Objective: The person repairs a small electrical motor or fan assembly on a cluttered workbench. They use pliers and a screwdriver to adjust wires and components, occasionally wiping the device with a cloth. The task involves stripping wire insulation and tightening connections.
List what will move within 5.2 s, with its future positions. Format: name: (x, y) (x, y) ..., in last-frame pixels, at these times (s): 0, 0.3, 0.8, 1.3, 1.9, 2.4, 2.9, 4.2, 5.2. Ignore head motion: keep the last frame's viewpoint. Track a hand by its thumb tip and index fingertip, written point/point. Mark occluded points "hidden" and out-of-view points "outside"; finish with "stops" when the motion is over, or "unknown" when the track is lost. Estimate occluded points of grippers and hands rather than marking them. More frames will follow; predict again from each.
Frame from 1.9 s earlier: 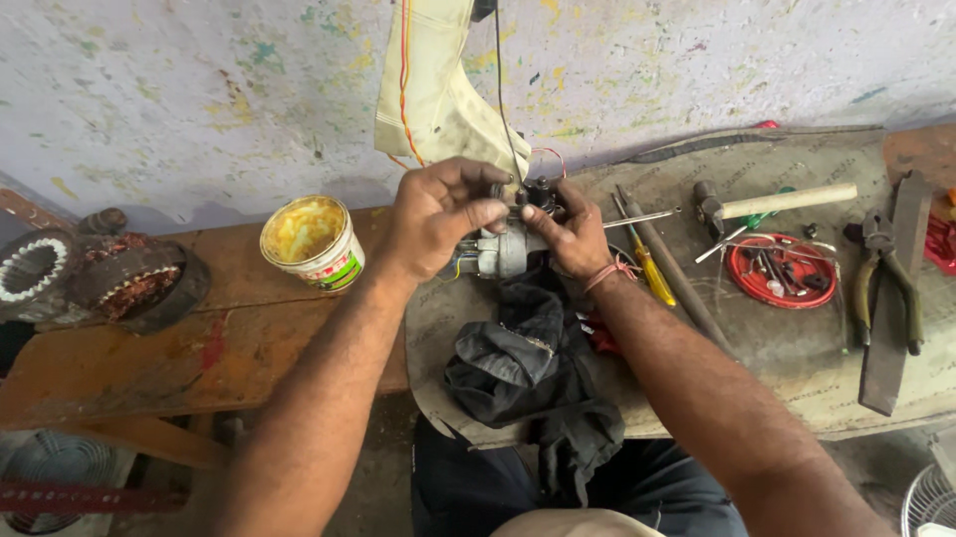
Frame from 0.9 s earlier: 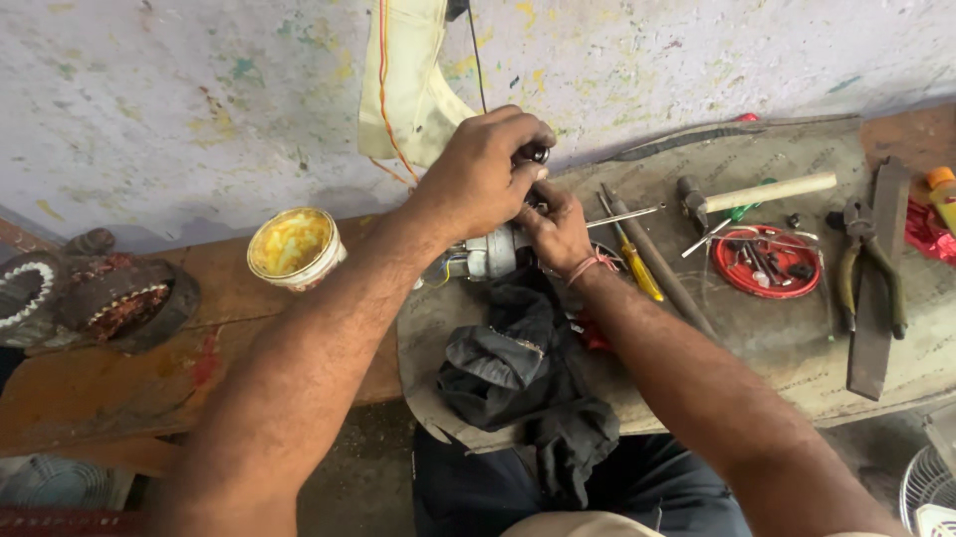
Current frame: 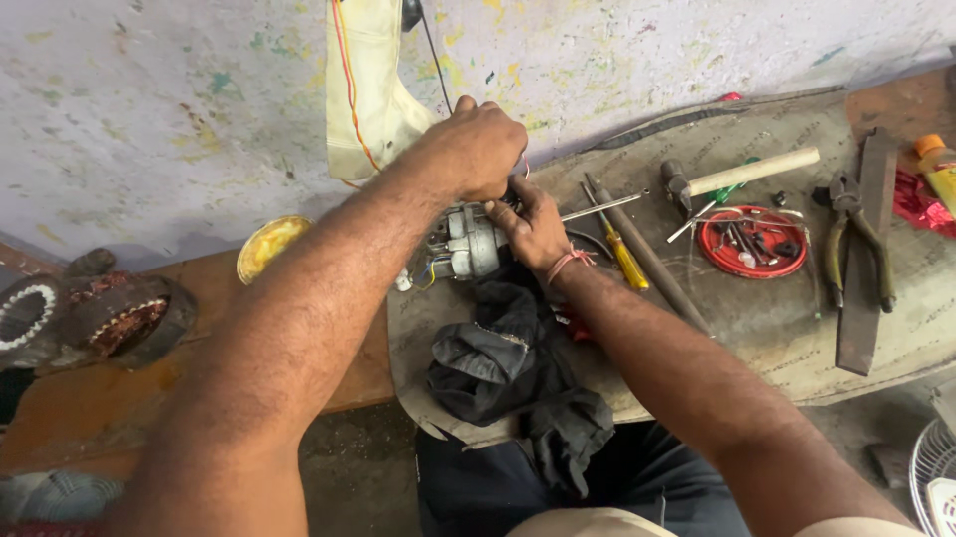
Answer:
cream plastic fan stand: (367, 104) (367, 104) (367, 104) (367, 104) (367, 104) (367, 104) hidden (388, 152) (372, 138)
black cloth: (511, 365) (511, 365) (511, 365) (511, 365) (511, 365) (511, 365) (511, 365) (511, 365) (410, 352)
left hand: (485, 178)/(497, 161) (483, 178)/(498, 159) (488, 174)/(501, 160) (482, 172)/(494, 169) (479, 179)/(495, 173) (519, 181)/(518, 130) unknown
right hand: (490, 206)/(494, 188) (491, 206)/(495, 191) (489, 205)/(492, 187) (491, 209)/(493, 193) (492, 208)/(492, 186) (494, 208)/(494, 188) (489, 209)/(492, 196) (490, 194)/(491, 188) (429, 379)/(394, 353)

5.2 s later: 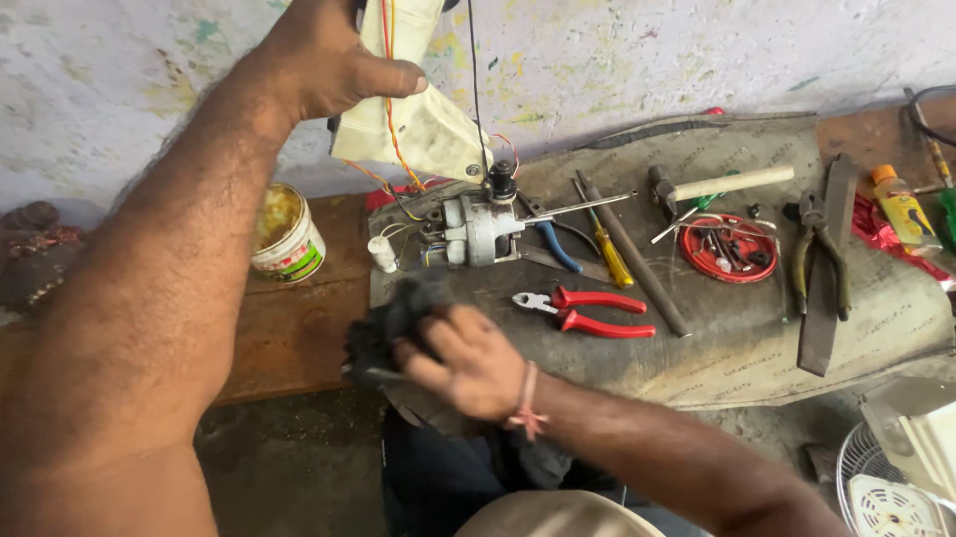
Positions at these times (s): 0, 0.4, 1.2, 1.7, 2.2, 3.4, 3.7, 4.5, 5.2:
cream plastic fan stand: (397, 113) (402, 120) (403, 118) (404, 122) (402, 119) (400, 118) (401, 118) (408, 94) (389, 73)
left hand: (414, 91)/(410, 27) (416, 91)/(404, 49) (418, 94)/(416, 29) (422, 96)/(419, 29) (421, 94)/(417, 20) (423, 92)/(421, 20) (423, 94)/(420, 17) (426, 58)/(426, 33) (396, 25)/outside
right hand: (435, 372)/(404, 342) (459, 330)/(450, 291) (548, 272)/(538, 264) (532, 187)/(533, 188) (541, 182)/(543, 187) (564, 192)/(567, 194) (566, 195)/(564, 198) (527, 226)/(525, 196) (512, 262)/(499, 218)

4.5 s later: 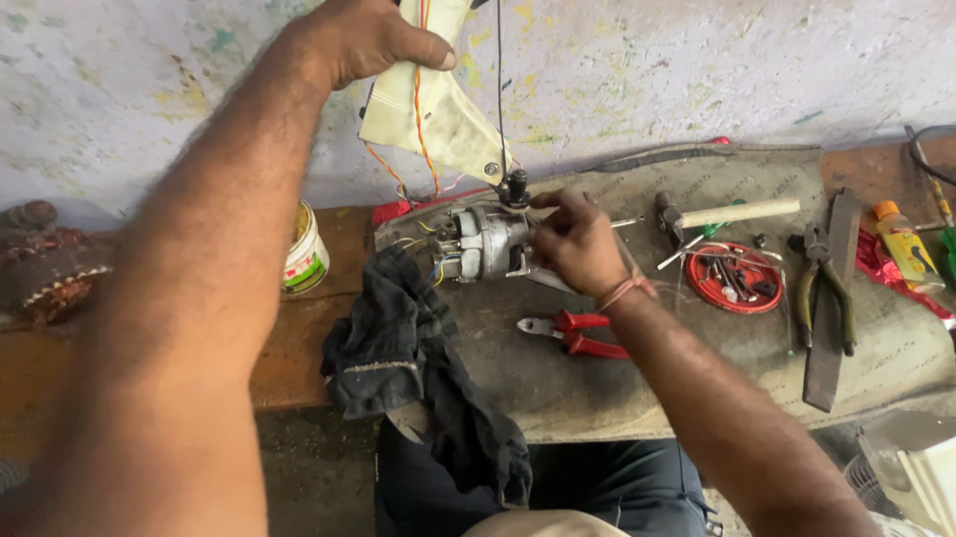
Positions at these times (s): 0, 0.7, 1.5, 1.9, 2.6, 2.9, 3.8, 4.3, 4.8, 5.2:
cream plastic fan stand: (421, 101) (403, 80) (388, 95) stops
red-handled pliers: (580, 333) (580, 333) (580, 333) (580, 333) (589, 320) (589, 315) (589, 334) (587, 338) (580, 325) (575, 314)
small thin wire pin: hidden hidden (551, 253) (536, 278) (514, 291) (518, 288) (533, 314) (529, 312) (526, 278) (533, 266)
left hand: (442, 67)/(441, 43) (411, 34)/(406, 1) (530, 268)/(534, 240) (518, 278)/(518, 272) (503, 291)/(504, 282) (509, 292)/(511, 287) (524, 318)/(525, 326) (522, 317)/(523, 322) (525, 288)/(524, 295) (531, 286)/(525, 276)
right hand: (535, 233)/(533, 204) (520, 269)/(508, 225) (565, 254)/(564, 247) (564, 295)/(562, 280) (600, 351)/(583, 310) (582, 354)/(577, 315) (599, 373)/(578, 329) (588, 377)/(580, 342) (573, 365)/(580, 343) (565, 349)/(564, 327)

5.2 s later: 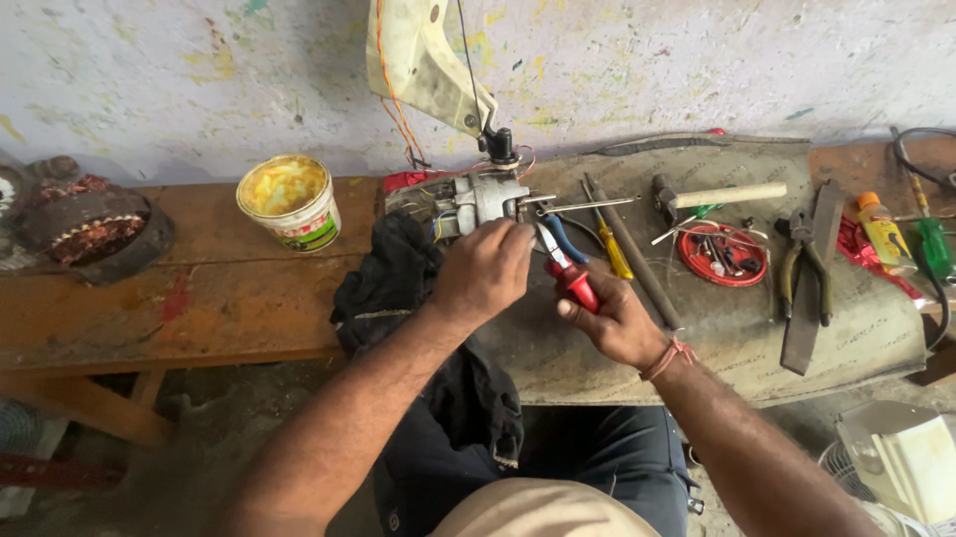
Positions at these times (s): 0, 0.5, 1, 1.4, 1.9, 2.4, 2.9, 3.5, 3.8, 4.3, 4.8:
red-handled pliers: (569, 277) (566, 280) (564, 281) (562, 277) (571, 281) (561, 291) (562, 293) (568, 296) (569, 296) (566, 299) (565, 272)
small thin wire pin: (535, 225) (537, 227) (532, 228) (527, 228) (538, 244) (529, 236) (528, 236) (540, 243) (540, 243) (537, 244) hidden
left hand: (532, 244)/(527, 234) (529, 246)/(528, 235) (530, 246)/(518, 244) (526, 242)/(515, 242) (529, 256)/(532, 247) (525, 259)/(526, 246) (526, 257)/(523, 245) (535, 258)/(532, 247) (532, 258)/(530, 247) (530, 257)/(526, 248) (486, 214)/(492, 217)
right hand: (559, 309)/(559, 290) (554, 311)/(554, 294) (551, 308)/(564, 291) (549, 303)/(561, 282) (553, 308)/(566, 271) (544, 319)/(555, 293) (542, 322)/(557, 305) (546, 331)/(548, 302) (545, 331)/(553, 312) (542, 334)/(543, 318) (560, 307)/(569, 266)

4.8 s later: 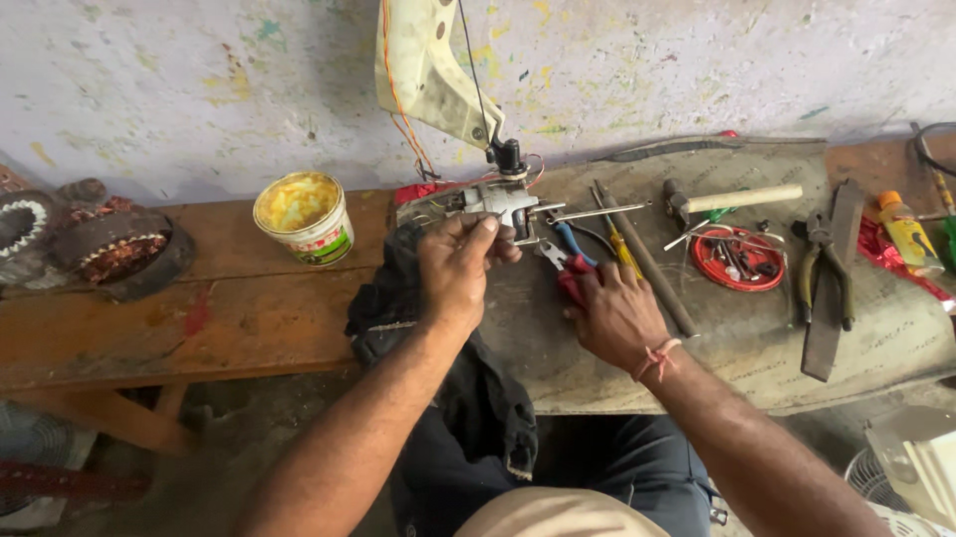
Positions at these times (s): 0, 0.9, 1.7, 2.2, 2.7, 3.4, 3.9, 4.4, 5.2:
yellow screwdriver: (620, 248) (620, 248) (603, 233) (546, 210) (552, 189) (562, 191) (565, 198) stops
small thin wire pin: hidden hidden hidden hidden (521, 188) (531, 197) (532, 202) (539, 215) (544, 224)
left hand: (492, 219)/(498, 222) (506, 229)/(507, 230) (505, 217)/(504, 209) (505, 201)/(507, 202) (511, 185)/(514, 189) (519, 196)/(523, 203) (521, 202)/(525, 210) (528, 214)/(528, 226) (528, 224)/(535, 234)
right hand: (569, 310)/(577, 269) (596, 221)/(610, 212) (636, 283)/(626, 262) (559, 256)/(550, 246) (553, 221)/(547, 204) (551, 225)/(552, 202) (555, 226)/(556, 208) (560, 232)/(555, 214) (568, 239)/(561, 220)

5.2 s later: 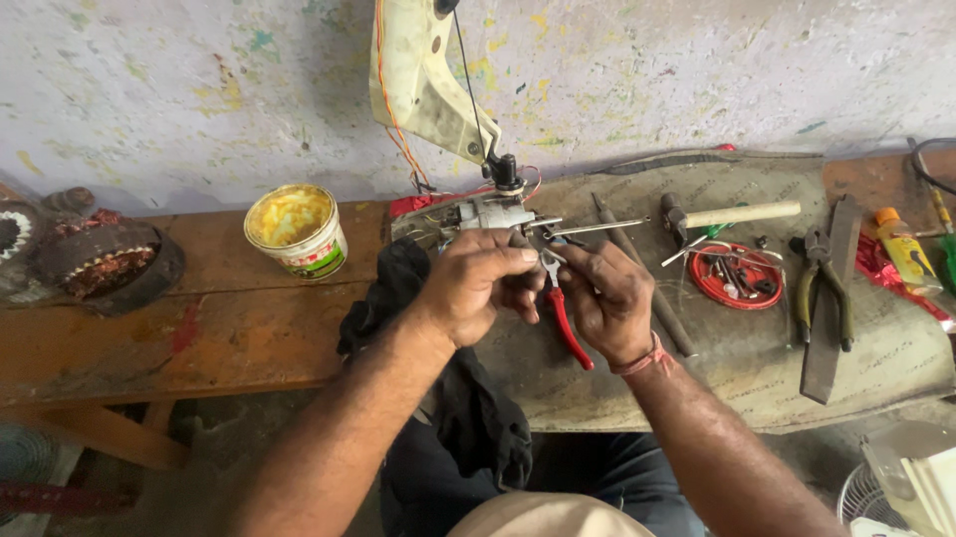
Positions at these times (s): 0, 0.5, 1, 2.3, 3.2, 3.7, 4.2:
yellow screwdriver: (562, 260) (558, 273) (550, 277) (495, 268) (489, 270) (508, 305) (506, 299)
left hand: (524, 254)/(532, 264) (520, 256)/(533, 264) (528, 259)/(526, 275) (487, 243)/(487, 236) (486, 246)/(485, 237) (490, 230)/(488, 227) (489, 200)/(493, 201)
right hand: (567, 268)/(559, 249) (552, 281)/(546, 263) (555, 287)/(550, 270) (489, 271)/(488, 263) (485, 277)/(482, 262) (510, 263)/(512, 240) (573, 274)/(584, 269)

